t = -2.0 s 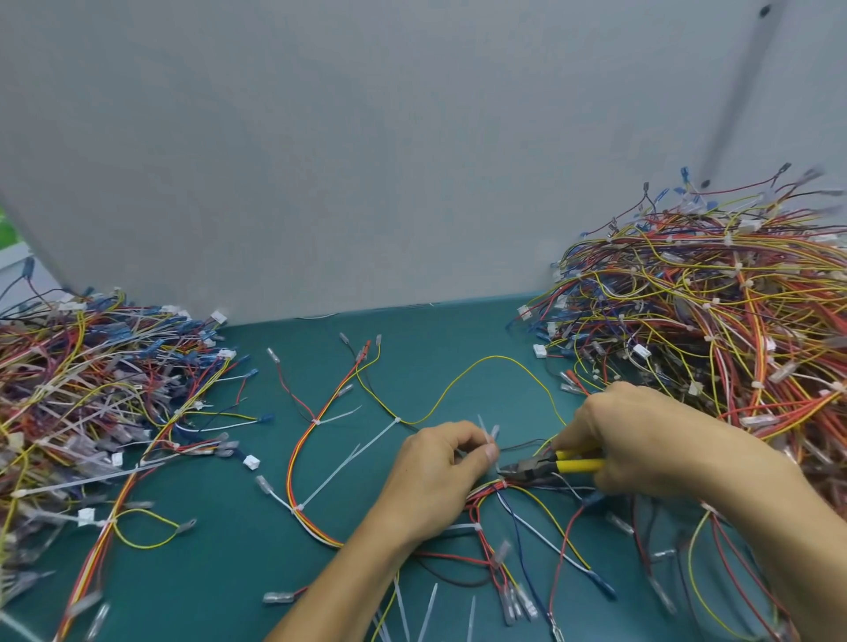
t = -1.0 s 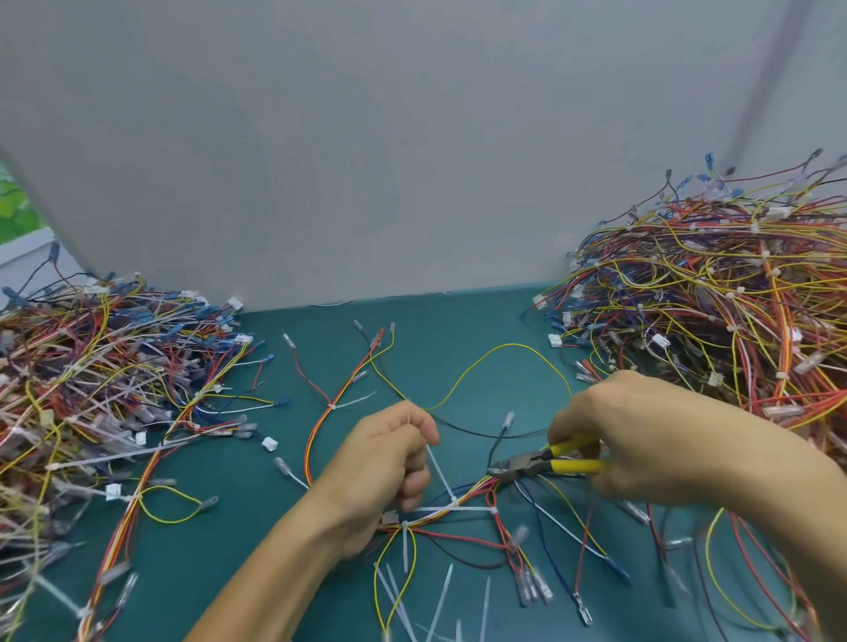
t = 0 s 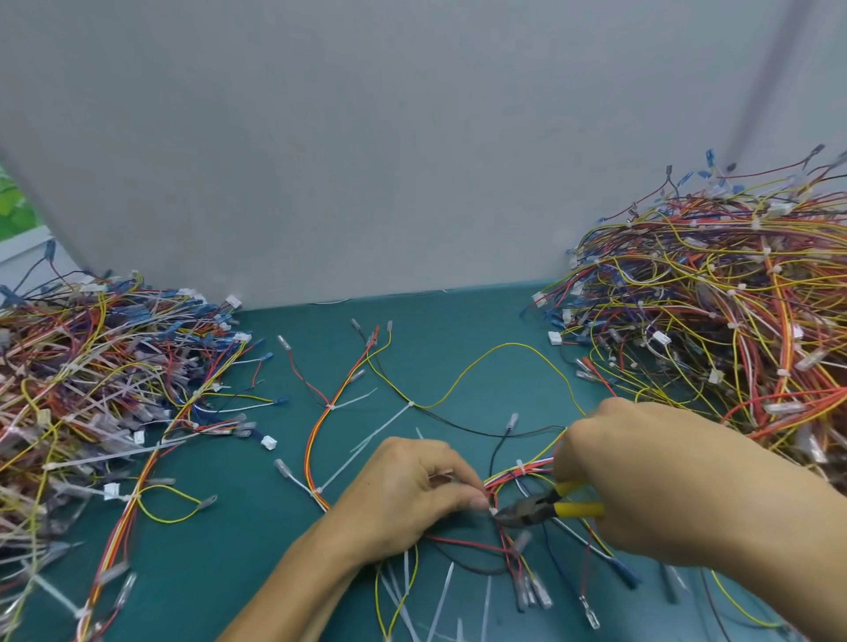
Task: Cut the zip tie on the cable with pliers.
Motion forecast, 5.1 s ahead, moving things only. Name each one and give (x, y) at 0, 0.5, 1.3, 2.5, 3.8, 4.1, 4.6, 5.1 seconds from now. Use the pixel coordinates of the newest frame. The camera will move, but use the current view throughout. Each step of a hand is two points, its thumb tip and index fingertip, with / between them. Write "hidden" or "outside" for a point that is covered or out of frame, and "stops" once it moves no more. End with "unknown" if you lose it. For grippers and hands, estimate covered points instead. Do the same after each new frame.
yellow-handled cutting pliers: (551, 504) (542, 498) (533, 502) (522, 484) (513, 486) (510, 484) (516, 447) (514, 470)
multicolored cable bundle: (426, 529) (421, 530) (422, 529) (413, 528) (411, 528) (409, 529) (425, 513) (432, 511)
bunch of white zip tie tails: (443, 473) (443, 467) (443, 467) (438, 450) (435, 449) (395, 416) (365, 431) (424, 453)
left hand: (487, 497)/(491, 484) (487, 496)/(477, 496) (483, 487)/(470, 496) (451, 469)/(444, 478) (451, 467)/(442, 477) (396, 422)/(394, 436) (373, 440)/(375, 424) (447, 528)/(435, 484)
right hand: (593, 482)/(588, 476) (565, 474)/(559, 467) (567, 467)/(560, 468) (545, 483)/(535, 459) (553, 474)/(570, 466) (541, 483)/(538, 472) (521, 463)/(533, 439) (531, 495)/(549, 470)

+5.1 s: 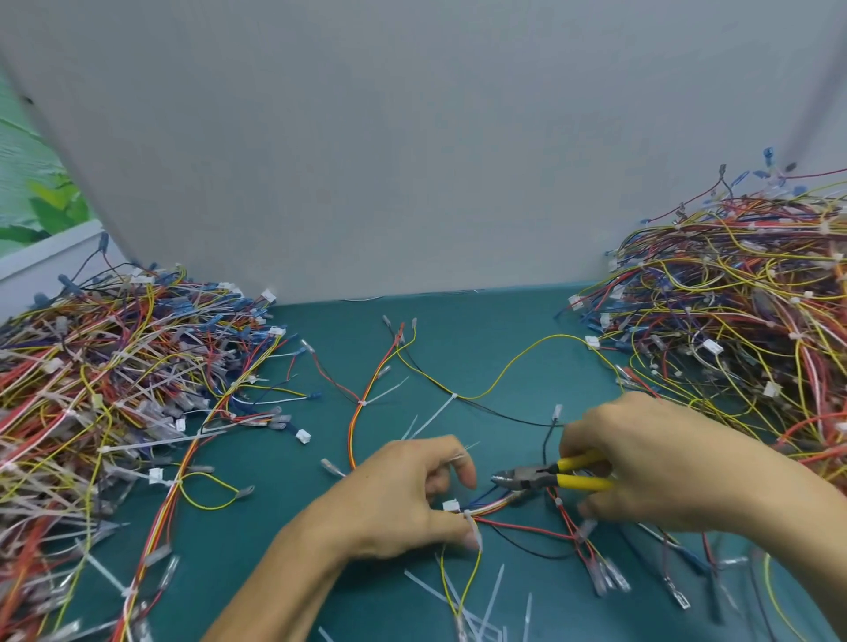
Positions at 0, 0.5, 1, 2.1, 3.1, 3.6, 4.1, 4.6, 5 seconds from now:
yellow-handled cutting pliers: (555, 477) (531, 497) (526, 498) (521, 497) (497, 479) (473, 467) (462, 480) (459, 482) (457, 484)
multicolored cable bundle: (468, 514) (464, 509) (461, 510) (458, 508) (474, 497) (474, 520) (460, 519) stops
bunch of white zip tie tails: (461, 454) (453, 448) (454, 448) (447, 443) (393, 413) stops
left hand: (483, 532)/(471, 486) (469, 481)/(455, 488) (467, 481)/(452, 487) (465, 476)/(449, 484) (408, 435)/(395, 446) (426, 447)/(411, 455) stops
right hand: (572, 504)/(593, 479) (546, 512)/(549, 476) (538, 510)/(542, 472) (541, 492)/(552, 479) (492, 485)/(522, 456) (484, 488)/(513, 467) (475, 487)/(495, 474) (470, 482)/(474, 465) (471, 485)/(481, 471)

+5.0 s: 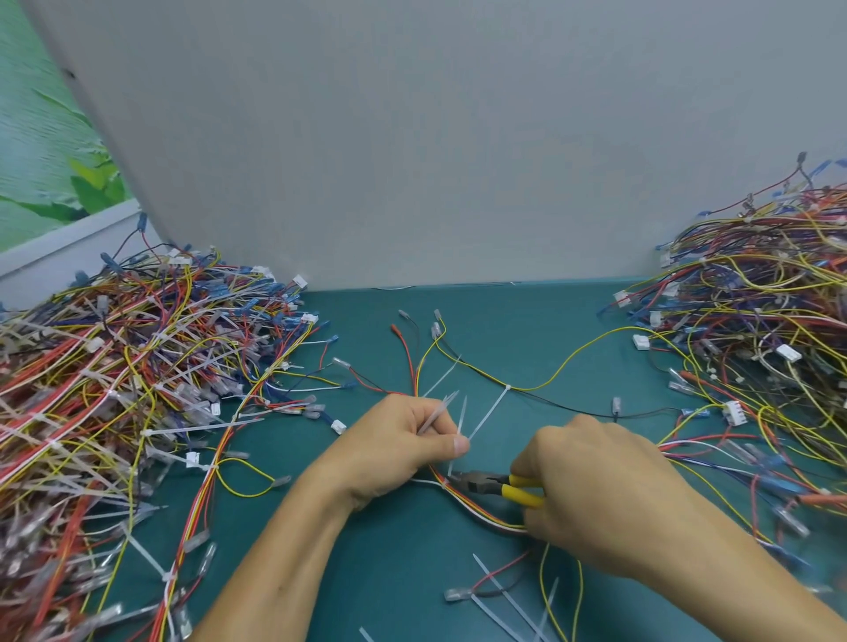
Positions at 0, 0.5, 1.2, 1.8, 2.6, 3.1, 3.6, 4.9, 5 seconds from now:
yellow-handled cutting pliers: (504, 487) (499, 465) (543, 538) (494, 473) (478, 473) (477, 473) (508, 380) (514, 427) (513, 425)
multicolored cable bundle: (504, 526) (504, 525) (530, 579) (539, 592) (537, 593) (535, 593) (529, 584) (507, 533) (507, 530)
bunch of white zip tie tails: (438, 413) (394, 367) (419, 383) (424, 394) (423, 394) (424, 392) (383, 349) (485, 440) (484, 432)
left hand: (470, 441)/(453, 451) (415, 383)/(413, 395) (437, 408)/(443, 391) (444, 416)/(432, 427) (445, 414)/(433, 427) (447, 414)/(432, 428) (398, 363)/(408, 380) (513, 446)/(480, 458) (507, 445)/(476, 455)
right hand: (521, 489)/(531, 475) (508, 476)/(520, 450) (572, 575)/(547, 529) (497, 481)/(509, 459) (482, 482)/(500, 471) (496, 481)/(497, 462) (527, 395)/(521, 378) (512, 453)/(521, 441) (515, 450)/(522, 439)

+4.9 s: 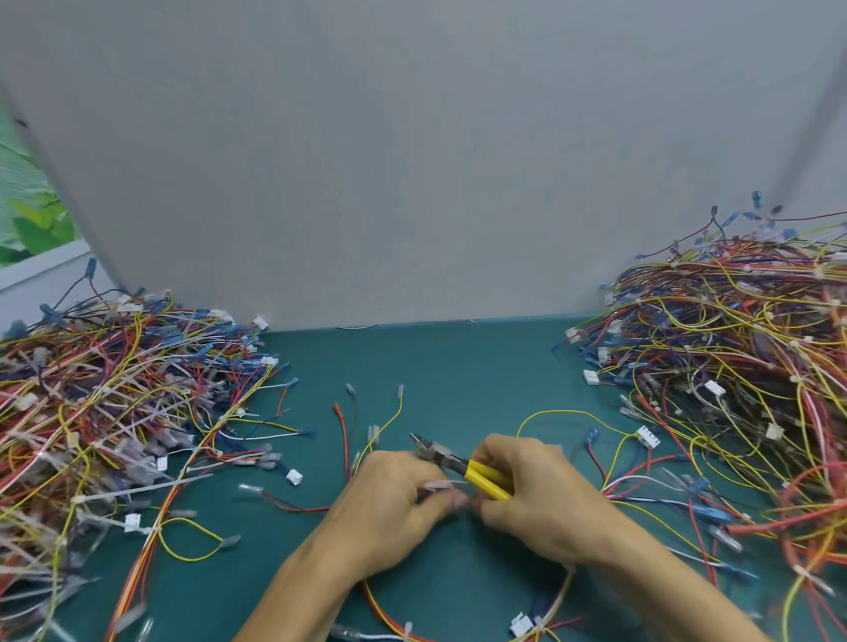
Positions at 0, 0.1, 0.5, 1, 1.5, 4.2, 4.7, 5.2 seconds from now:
yellow-handled cutting pliers: (468, 470) (468, 468) (514, 435) (513, 500) (509, 504) hidden hidden (550, 495)
multicolored cable bundle: (463, 582) (464, 579) (468, 573) (467, 595) (466, 597) hidden hidden (450, 498)
bunch of white zip tie tails: (441, 486) (440, 477) (433, 471) (433, 453) (433, 452) hidden hidden hidden
left hand: (467, 491)/(436, 504) (462, 489)/(432, 501) (457, 478)/(441, 502) (450, 460)/(445, 511) (451, 459)/(448, 507) unknown
right hand: (468, 498)/(476, 484) (470, 495)/(476, 483) (521, 458)/(520, 444) (540, 493)/(539, 487) (547, 494)/(536, 486) unknown

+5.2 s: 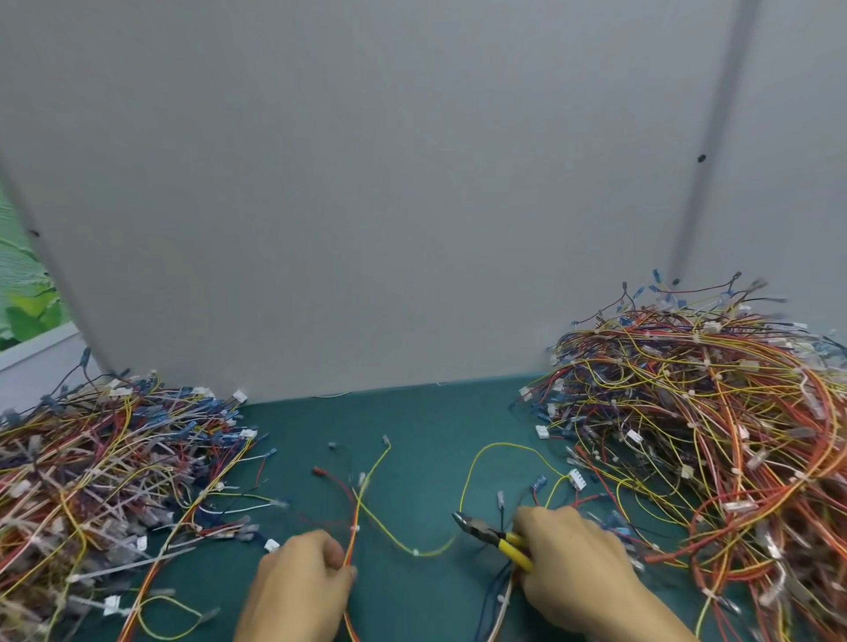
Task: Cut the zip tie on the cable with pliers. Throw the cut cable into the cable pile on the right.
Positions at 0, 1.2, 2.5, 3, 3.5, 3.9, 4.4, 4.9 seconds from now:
yellow-handled cutting pliers: (503, 543) (514, 408) (473, 437) (509, 415) (597, 343) (829, 15) (681, 197) (645, 323)
multicolored cable bundle: (416, 553) (453, 496) (455, 468) (458, 473) (492, 406) (667, 223) (645, 231) (651, 357)
left hand: (356, 555)/(348, 562) (409, 467)/(415, 447) (459, 490)/(469, 474) (475, 511)/(464, 476) (466, 512)/(432, 466) (454, 475)/(417, 505) (479, 574)/(443, 515) (474, 530)/(437, 461)
right hand: (517, 547)/(521, 535) (495, 423)/(506, 418) (447, 435)/(469, 451) (465, 430)/(469, 420) (538, 344)/(545, 335) (716, 38)/(726, 32) (689, 205)/(693, 211) (641, 327)/(655, 317)

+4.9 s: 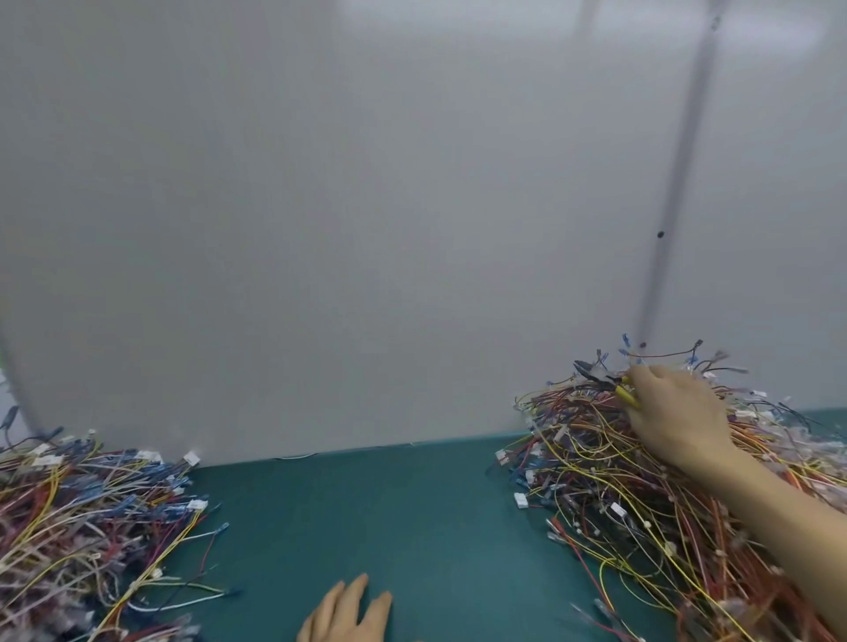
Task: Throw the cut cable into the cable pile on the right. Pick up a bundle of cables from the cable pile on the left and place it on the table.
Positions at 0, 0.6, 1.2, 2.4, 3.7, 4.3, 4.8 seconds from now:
yellow-handled cutting pliers: (621, 389) (661, 347) (652, 392) (461, 617) (459, 617) (480, 550) (473, 552)
multicolored cable bundle: (629, 424) (642, 395) (643, 435) hidden hidden hidden hidden
multicolored cable bundle: (130, 592) (130, 592) (130, 592) (130, 592) outside (308, 619) (390, 616)
left hand: (454, 627)/(414, 540) outside (456, 629)/(417, 550) outside/(394, 622) (179, 587)/(154, 577) (349, 565)/(352, 567) (424, 606)/(433, 590)
right hand: (618, 393)/(630, 383) (683, 337)/(691, 346) (631, 410)/(658, 404) (433, 608)/(448, 568) (424, 609)/(440, 573) (447, 555)/(462, 576) (435, 560)/(449, 595)

